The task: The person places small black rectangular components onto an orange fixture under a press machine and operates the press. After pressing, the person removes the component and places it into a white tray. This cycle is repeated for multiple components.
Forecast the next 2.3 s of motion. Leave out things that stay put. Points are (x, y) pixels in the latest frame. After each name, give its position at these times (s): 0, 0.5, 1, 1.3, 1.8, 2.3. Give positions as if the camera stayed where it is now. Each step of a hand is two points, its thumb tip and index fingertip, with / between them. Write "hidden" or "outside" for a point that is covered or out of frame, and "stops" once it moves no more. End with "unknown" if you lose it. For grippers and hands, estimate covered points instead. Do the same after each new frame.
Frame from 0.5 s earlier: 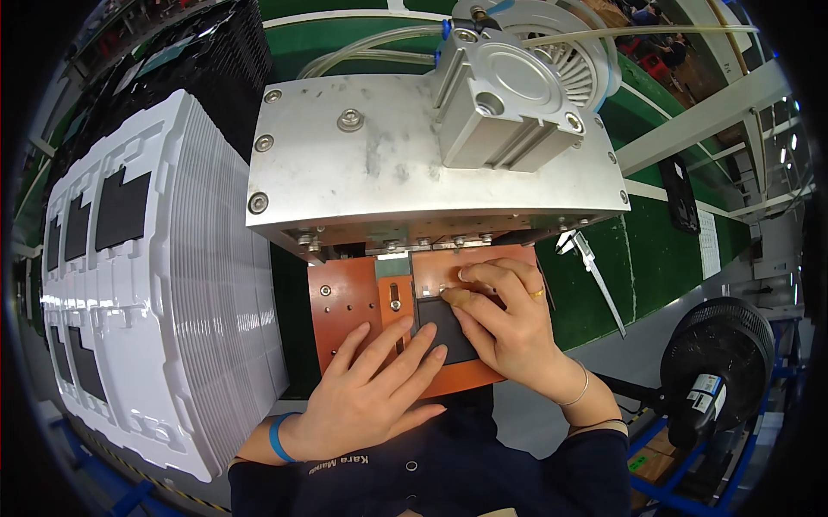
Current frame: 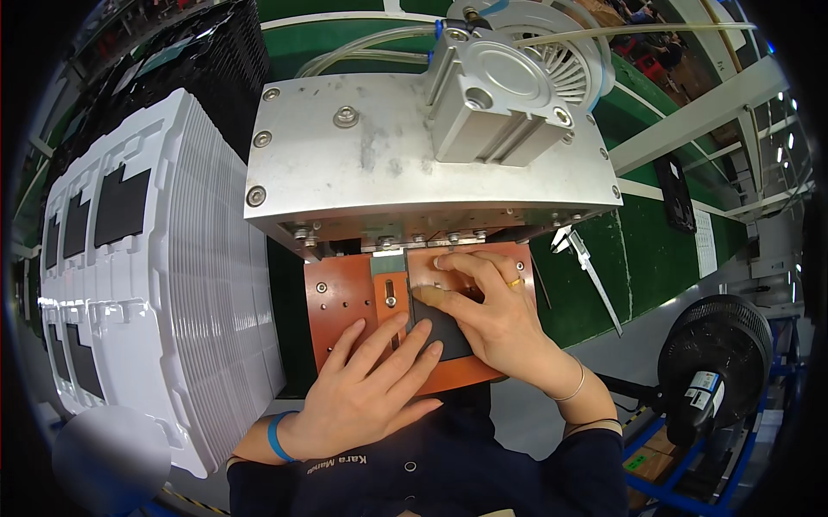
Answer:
flat black rectangular component: (442, 328) (441, 306) (438, 289) (442, 297) (453, 323) (443, 295)
left hand: (432, 403)/(431, 350) (441, 399)/(426, 322) (439, 387)/(432, 315) (442, 391)/(433, 321) (438, 398)/(434, 329) (436, 387)/(434, 321)
right hand: (454, 304)/(425, 286) (461, 341)/(462, 308) (457, 325)/(459, 293) (458, 331)/(459, 299) (459, 339)/(462, 303) (458, 330)/(467, 306)

